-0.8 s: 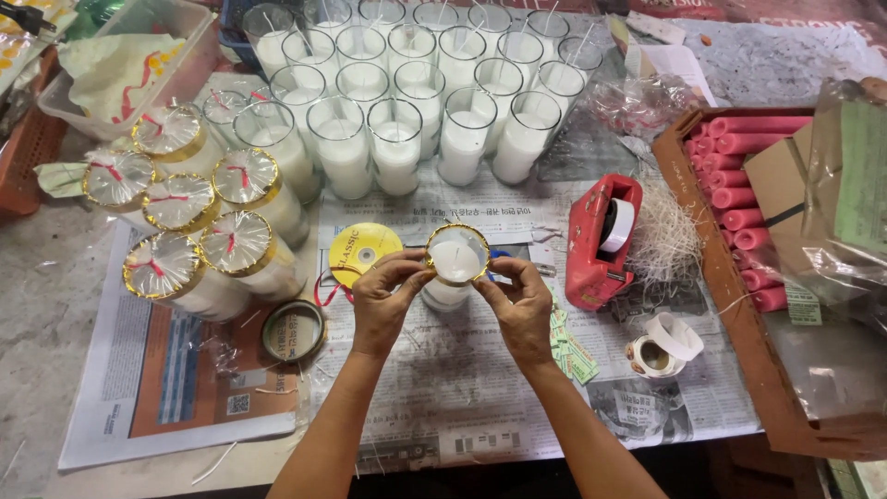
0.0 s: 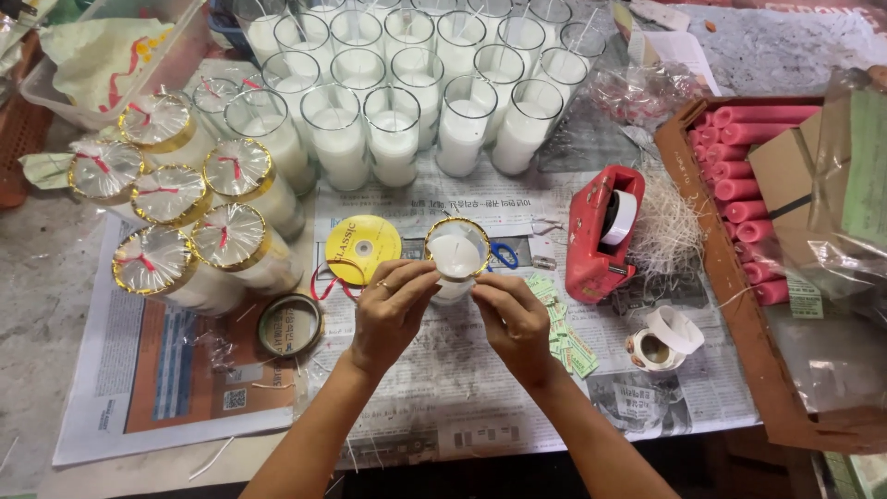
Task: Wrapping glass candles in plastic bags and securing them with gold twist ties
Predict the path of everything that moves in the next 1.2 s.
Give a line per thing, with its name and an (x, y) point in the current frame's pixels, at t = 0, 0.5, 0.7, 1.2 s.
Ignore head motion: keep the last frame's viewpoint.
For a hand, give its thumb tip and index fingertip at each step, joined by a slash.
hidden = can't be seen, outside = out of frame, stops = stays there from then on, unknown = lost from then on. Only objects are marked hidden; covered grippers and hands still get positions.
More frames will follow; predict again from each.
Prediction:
left hand: (437, 281)/(440, 276) (452, 275)/(446, 281) (454, 280)/(443, 279) (445, 289)/(448, 240)
right hand: (474, 292)/(471, 289) (461, 279)/(466, 280) (461, 279)/(473, 280) (525, 283)/(518, 261)

